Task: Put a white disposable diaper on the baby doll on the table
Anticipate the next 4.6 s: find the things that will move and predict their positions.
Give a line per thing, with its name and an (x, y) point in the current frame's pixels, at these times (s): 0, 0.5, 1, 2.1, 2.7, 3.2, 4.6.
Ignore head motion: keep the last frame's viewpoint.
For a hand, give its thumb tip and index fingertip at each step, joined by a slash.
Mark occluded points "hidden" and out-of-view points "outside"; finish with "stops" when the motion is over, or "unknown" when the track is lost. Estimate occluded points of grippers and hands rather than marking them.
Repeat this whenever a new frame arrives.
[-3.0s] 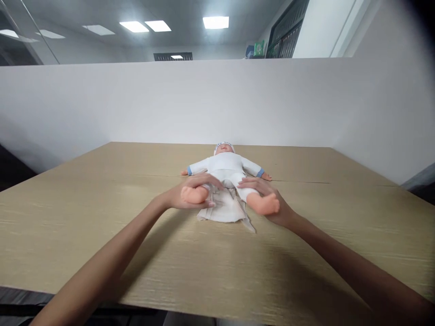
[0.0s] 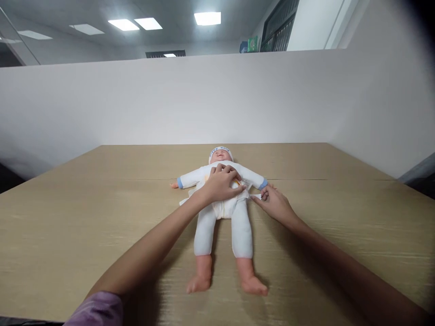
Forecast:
left hand: (246, 188)/(241, 183) (243, 193)/(239, 181) (227, 180)/(225, 167) (206, 175)/(200, 184) (213, 181)/(207, 181) (216, 222)/(209, 223) (217, 219)/(212, 214)
right hand: (253, 197)/(261, 198) (236, 178)/(243, 186) (239, 200)/(232, 182) (207, 184)/(218, 183) (219, 176)/(220, 174) (236, 222)/(233, 220) (227, 221)/(231, 217)

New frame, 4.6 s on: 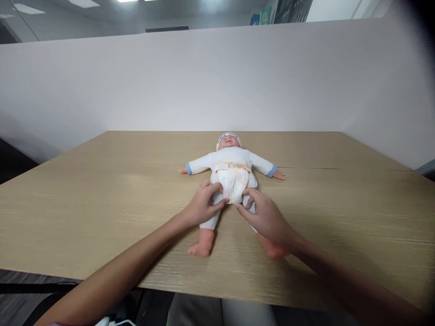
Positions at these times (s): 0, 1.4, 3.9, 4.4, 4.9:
baby doll in white outfit: (232, 175) (232, 175) outside outside outside
white disposable diaper: (232, 184) (233, 185) outside outside outside
left hand: (228, 200)/(223, 196) (224, 188)/(219, 191) outside outside outside
right hand: (238, 203)/(241, 199) (246, 196)/(247, 196) unknown

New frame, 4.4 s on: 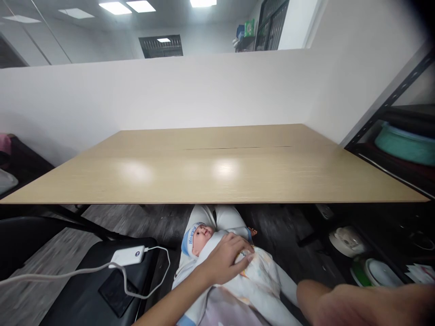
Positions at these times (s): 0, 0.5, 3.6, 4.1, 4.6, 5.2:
white disposable diaper: (256, 275) (256, 277) (227, 214) (226, 214) (226, 214) hidden
left hand: (253, 259)/(255, 255) (244, 262)/(250, 258) (279, 306)/(271, 278) (281, 320)/(276, 283) (285, 325)/(285, 286) (191, 272)/(173, 252)

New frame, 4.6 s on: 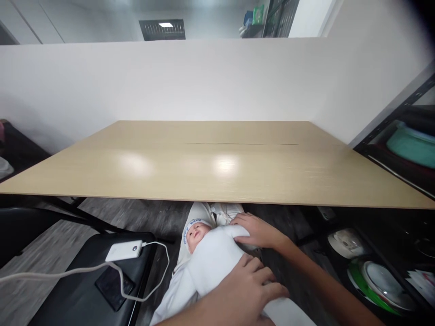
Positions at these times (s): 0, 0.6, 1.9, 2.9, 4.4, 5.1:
baby doll in white outfit: (228, 270) (227, 280) (223, 158) (223, 139) stops
white disposable diaper: (226, 213) hidden hidden hidden (233, 230) (234, 214)
left hand: outside/(290, 294) (191, 275)/(171, 253) (202, 155)/(196, 154) (200, 141)/(197, 135) (239, 230)/(237, 232) (229, 220)/(230, 217)
right hand: (238, 241)/(230, 227) (243, 228)/(239, 212) (245, 156)/(245, 151) (243, 140)/(247, 135) unknown

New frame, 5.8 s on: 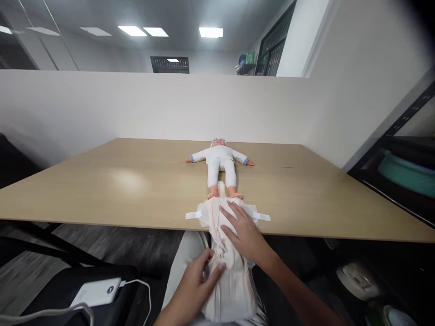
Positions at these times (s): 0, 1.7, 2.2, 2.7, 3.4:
baby doll in white outfit: (220, 159) (217, 141) (212, 146) (216, 155) (217, 160)
white disposable diaper: (228, 246) (220, 194) (217, 182) stops
left hand: (222, 263)/(222, 260) (228, 147)/(232, 138) (226, 156)/(231, 147) (210, 177)/(217, 166) (199, 179)/(209, 178)
right hand: (224, 226)/(220, 208) (212, 172)/(210, 165) (221, 167)/(219, 169) unknown

